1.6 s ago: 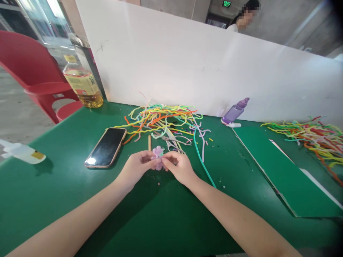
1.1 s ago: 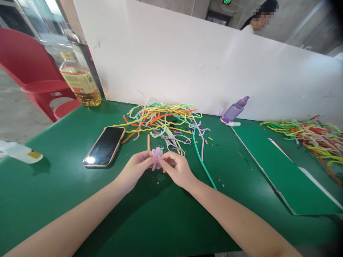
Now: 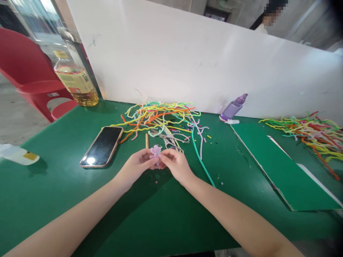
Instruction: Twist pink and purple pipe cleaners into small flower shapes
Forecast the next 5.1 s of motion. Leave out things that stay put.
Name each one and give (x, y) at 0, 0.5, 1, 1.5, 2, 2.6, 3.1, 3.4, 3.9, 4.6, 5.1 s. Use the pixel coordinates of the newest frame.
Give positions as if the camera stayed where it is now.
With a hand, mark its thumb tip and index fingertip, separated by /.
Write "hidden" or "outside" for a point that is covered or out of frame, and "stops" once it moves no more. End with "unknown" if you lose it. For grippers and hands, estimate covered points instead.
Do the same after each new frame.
left hand: (159, 159)/(160, 158) (161, 163)/(158, 168) (161, 162)/(161, 165) (156, 156)/(157, 161) (159, 160)/(158, 165) (158, 158)/(158, 163) (158, 159)/(157, 164) (158, 157)/(158, 158) (156, 156)/(156, 158) stops
right hand: (160, 156)/(159, 157) (160, 158)/(160, 160) (159, 156)/(159, 158) (159, 156)/(159, 157) (160, 156)/(160, 159) (160, 157)/(161, 161) (159, 159)/(158, 162) (159, 160)/(159, 163) (159, 157)/(159, 160) (156, 162)/(156, 165) (156, 158)/(157, 164)

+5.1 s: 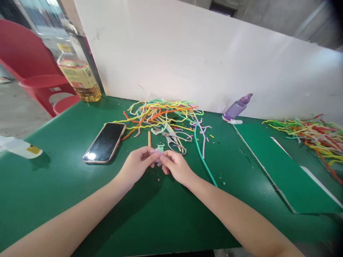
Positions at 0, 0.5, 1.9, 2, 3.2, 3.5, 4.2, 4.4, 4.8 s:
smartphone: (105, 143) (105, 143) (105, 143) (105, 143) (105, 143) (105, 143) (109, 137) stops
left hand: (160, 154)/(159, 157) (155, 148)/(155, 153) (152, 146)/(153, 141) (151, 147)/(154, 144) unknown
right hand: (160, 156)/(160, 162) (167, 149)/(163, 152) (176, 146)/(173, 150) (174, 148)/(173, 152) (174, 147)/(170, 147) (168, 151)/(163, 150) (116, 128)/(110, 130) (120, 129)/(114, 129) (120, 129)/(114, 129)

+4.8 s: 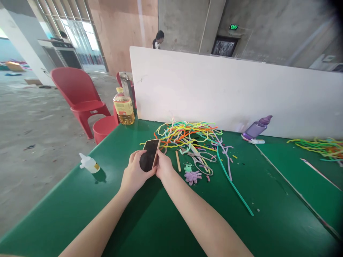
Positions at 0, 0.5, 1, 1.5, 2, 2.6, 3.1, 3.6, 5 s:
smartphone: (150, 155) (146, 156) (143, 158) stops
yellow pipe cleaner: (158, 142) (158, 142) (158, 142) (158, 142) (158, 142) (158, 142) (158, 142) (158, 142) (167, 148)
left hand: (154, 166)/(148, 152) (151, 168)/(145, 152) (166, 177)/(169, 174) (194, 168)/(197, 166) (183, 152)/(183, 150) (194, 156)/(196, 157) (174, 146)/(177, 146) (181, 149)/(182, 146) (177, 151)/(179, 141)
right hand: (158, 150)/(155, 150) (178, 155)/(173, 156) (212, 165)/(208, 161) (208, 153)/(204, 149) (209, 152)/(204, 151) (209, 153)/(203, 151) (214, 151)/(208, 150) stops

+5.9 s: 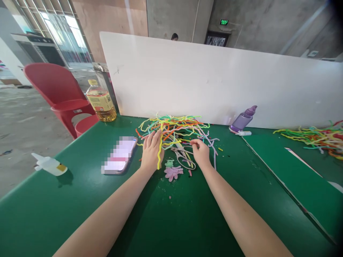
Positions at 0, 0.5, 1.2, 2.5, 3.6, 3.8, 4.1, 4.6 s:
wavy pink pipe cleaner: hidden hidden hidden hidden (194, 140) (210, 154) (219, 164) (223, 172)
yellow pipe cleaner: (160, 148) (166, 154) (158, 147) stops
left hand: (160, 148)/(164, 132) (165, 150)/(171, 136) (159, 143)/(163, 137) (170, 152)/(177, 139) (176, 156)/(184, 147) (195, 177)/(209, 169) (224, 197)/(232, 189) (237, 202)/(234, 200)
right hand: (195, 144)/(191, 143) (188, 146)/(188, 131) (200, 141)/(211, 129) (190, 145)/(190, 130) (207, 130)/(206, 128) (215, 132)/(212, 129) (213, 139)/(211, 138) (208, 146)/(209, 149)

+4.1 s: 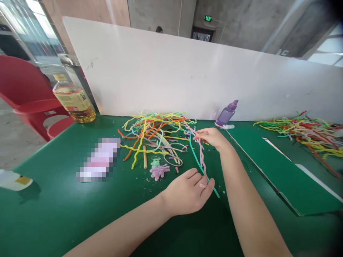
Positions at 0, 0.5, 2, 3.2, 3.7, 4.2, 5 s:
wavy pink pipe cleaner: (202, 158) (207, 166) (215, 180) (180, 162) (185, 156) (187, 158) (196, 147)
teal pipe cleaner: (198, 162) (198, 162) (211, 168) (181, 142) (179, 142) (189, 151) (198, 148)
long lilac pipe cleaner: (201, 152) (201, 152) (201, 152) (184, 171) stops
left hand: (206, 190)/(214, 181) (218, 194)/(216, 192) (177, 166)/(183, 167) (186, 168)/(186, 183) (183, 165)/(182, 176) (187, 169)/(187, 182) (183, 165)/(181, 178)
right hand: (196, 135)/(195, 133) (193, 142)/(194, 144) (190, 138)/(196, 143) (185, 120)/(183, 124) (195, 118)/(192, 120) (195, 120)/(192, 122) (217, 112)/(213, 116)

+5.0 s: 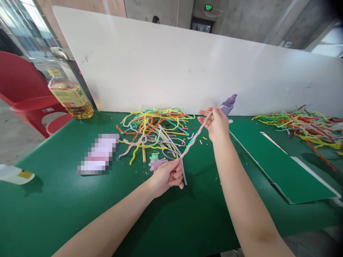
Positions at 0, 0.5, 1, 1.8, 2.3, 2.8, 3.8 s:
wavy pink pipe cleaner: (193, 141) (195, 144) (223, 150) (214, 155) (196, 155) stops
teal pipe cleaner: (194, 141) (194, 145) (221, 146) (201, 144) hidden hidden hidden
looped pink pipe cleaner: (131, 145) (131, 145) (131, 145) (131, 145) (131, 145) (139, 143) (134, 117)
yellow pipe cleaner: (138, 146) (138, 146) (138, 146) (138, 146) (138, 146) (138, 146) (140, 112)
left hand: (180, 158)/(178, 170) (183, 161)/(180, 175) (190, 175)/(195, 166) (177, 158)/(180, 165) (161, 151)/(162, 146) (138, 147)/(136, 145) (137, 120)/(135, 121)
right hand: (214, 105)/(210, 110) (215, 107)/(211, 111) (230, 99)/(221, 105) (196, 114)/(195, 119) (179, 134)/(178, 141) (187, 129)/(183, 135) (186, 129)/(182, 134)

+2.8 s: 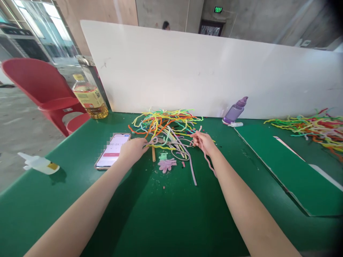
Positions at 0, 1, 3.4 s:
looped pink pipe cleaner: (150, 143) (146, 118) (155, 87)
yellow pipe cleaner: (154, 137) (153, 114) (160, 93)
pile of colorful pipe cleaners: (166, 124) (171, 120) (173, 121)
left hand: (148, 146)/(146, 144) (148, 121)/(146, 122) (161, 93)/(161, 89)

